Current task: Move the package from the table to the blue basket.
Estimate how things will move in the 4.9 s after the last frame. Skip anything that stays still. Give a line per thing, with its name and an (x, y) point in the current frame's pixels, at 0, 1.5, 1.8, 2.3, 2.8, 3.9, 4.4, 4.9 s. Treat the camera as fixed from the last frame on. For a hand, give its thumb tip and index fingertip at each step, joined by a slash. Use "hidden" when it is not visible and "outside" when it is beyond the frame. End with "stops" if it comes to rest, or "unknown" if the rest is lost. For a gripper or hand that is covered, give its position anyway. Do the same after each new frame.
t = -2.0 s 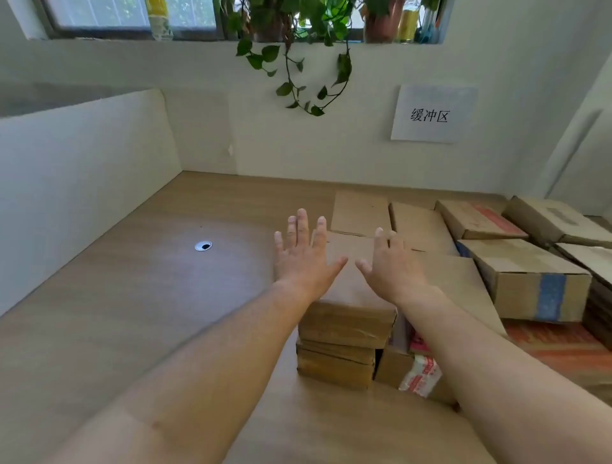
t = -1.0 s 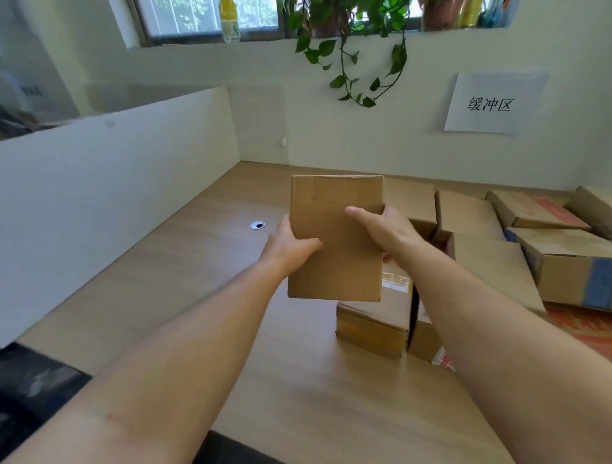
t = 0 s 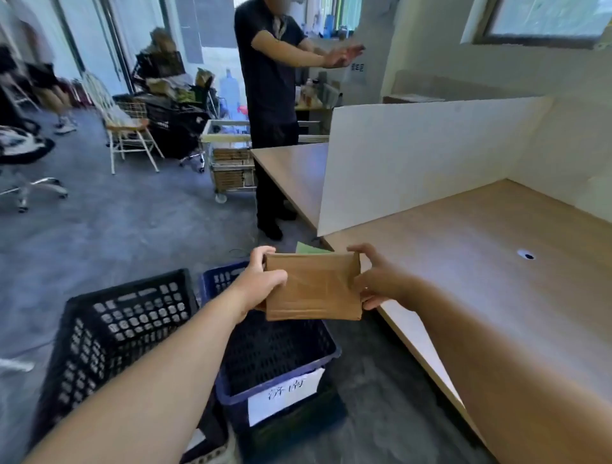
small brown cardboard box with green note: (314, 285) (248, 278) (245, 297) (240, 310) (238, 305) (241, 312) stops
left hand: (285, 277)/(279, 252) (241, 308)/(226, 288) (238, 322)/(225, 303) (233, 331)/(222, 316) (230, 323)/(226, 308) (313, 298)/(297, 269) (445, 344)/(428, 296) outside
right hand: (354, 290)/(345, 252) (269, 298)/(264, 273) (263, 315)/(260, 290) (255, 328)/(252, 306) (260, 319)/(257, 308) (333, 299)/(345, 287) (481, 355)/(499, 338) outside

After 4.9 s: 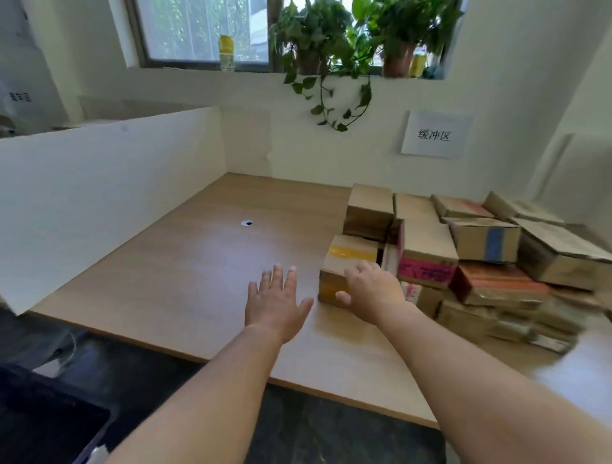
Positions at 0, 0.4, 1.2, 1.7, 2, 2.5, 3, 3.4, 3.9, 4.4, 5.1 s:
cardboard box with yellow tape: (346, 268) (346, 268) (346, 268) (351, 266) (349, 266) (332, 287) (296, 285) (185, 307) (90, 340) outside outside
left hand: (310, 292)/(292, 262) (395, 269)/(375, 242) (365, 234)/(352, 212) (343, 251)/(335, 238) (332, 252)/(324, 251) (318, 276)/(317, 272) (284, 278)/(268, 268) (142, 242)/(128, 269) (28, 345)/outside outside outside
right hand: (334, 288)/(344, 270) (421, 273)/(427, 258) (380, 228)/(382, 218) (367, 263)/(370, 258) (363, 266)/(373, 261) (348, 285)/(356, 288) (309, 282)/(323, 264) (211, 240)/(213, 261) (127, 301)/(137, 288) outside outside

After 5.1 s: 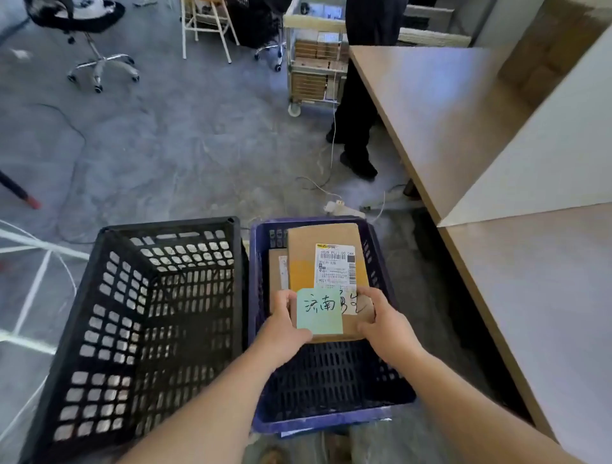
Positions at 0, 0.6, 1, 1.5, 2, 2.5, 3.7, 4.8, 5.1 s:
cardboard box with yellow tape: (327, 280) (345, 272) (342, 261) (339, 266) (324, 331) (301, 352) (300, 354) hidden hidden
left hand: (308, 332)/(296, 298) (334, 312)/(324, 291) (332, 297)/(323, 277) (328, 304)/(319, 284) (304, 382)/(301, 348) (284, 397)/(282, 363) (291, 315)/(290, 287) outside unknown
right hand: (367, 324)/(356, 286) (373, 297)/(367, 275) (359, 287)/(366, 268) (356, 295)/(363, 269) (348, 371)/(344, 331) (329, 385)/(318, 354) (333, 307)/(331, 286) outside unknown

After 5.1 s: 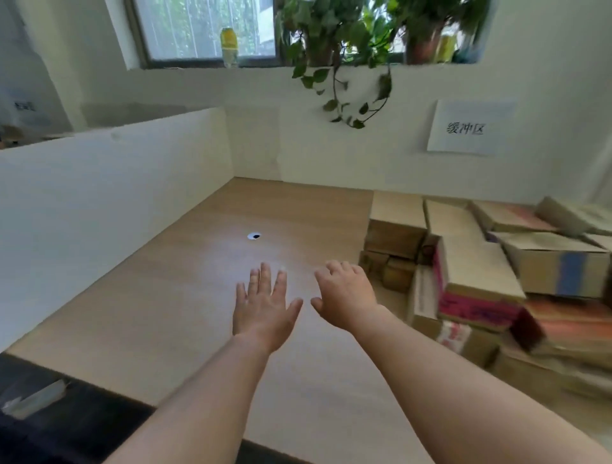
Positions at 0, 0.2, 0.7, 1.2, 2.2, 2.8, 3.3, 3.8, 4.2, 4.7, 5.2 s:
cardboard box with label marked 77: (396, 224) (396, 224) (396, 224) (396, 224) (380, 225) (329, 255) (251, 312) (125, 387) outside outside outside
left hand: (297, 293)/(279, 263) (348, 293)/(331, 261) (386, 277)/(373, 245) (379, 224)/(369, 203) (362, 221)/(350, 211) (317, 218)/(298, 235) (216, 294)/(206, 291) (77, 364)/(68, 372) outside outside outside
right hand: (308, 293)/(316, 274) (361, 291)/(369, 273) (403, 278)/(409, 257) (404, 225)/(412, 219) (394, 223)/(405, 217) (353, 206)/(357, 232) (286, 280)/(283, 282) (148, 332)/(158, 333) outside outside outside

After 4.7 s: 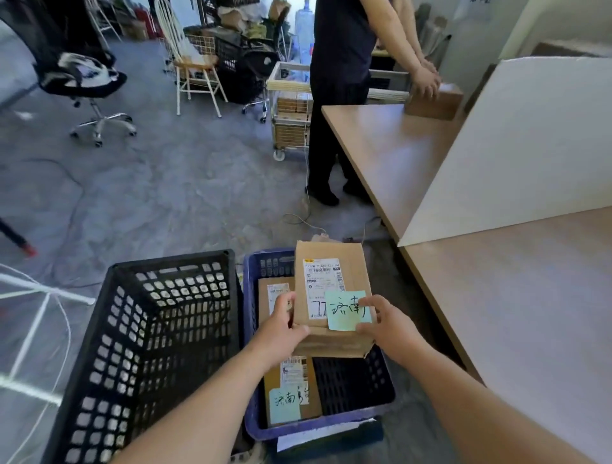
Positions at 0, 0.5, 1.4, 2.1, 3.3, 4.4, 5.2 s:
left hand: (308, 326)/(300, 292) (319, 324)/(313, 297) (309, 323)/(305, 299) (304, 312)/(302, 290) (466, 321)/(459, 265) unknown
right hand: (354, 325)/(357, 300) (361, 308)/(354, 290) (337, 319)/(337, 303) (324, 315)/(321, 291) (495, 334)/(514, 308) unknown

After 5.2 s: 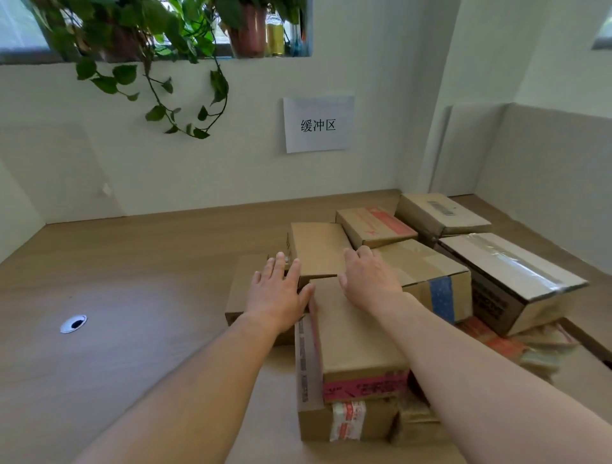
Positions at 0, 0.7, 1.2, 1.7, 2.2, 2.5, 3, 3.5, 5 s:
cardboard box with black letters: (319, 250) (314, 253) (281, 246) (189, 315) outside outside hidden hidden outside
left hand: (311, 280)/(296, 253) (298, 265)/(288, 244) (267, 269)/(255, 248) (167, 348)/(138, 332) outside outside unknown
right hand: (340, 266)/(345, 254) (336, 260)/(343, 251) (301, 260)/(319, 229) (211, 324)/(235, 290) (32, 421)/(83, 413) outside unknown

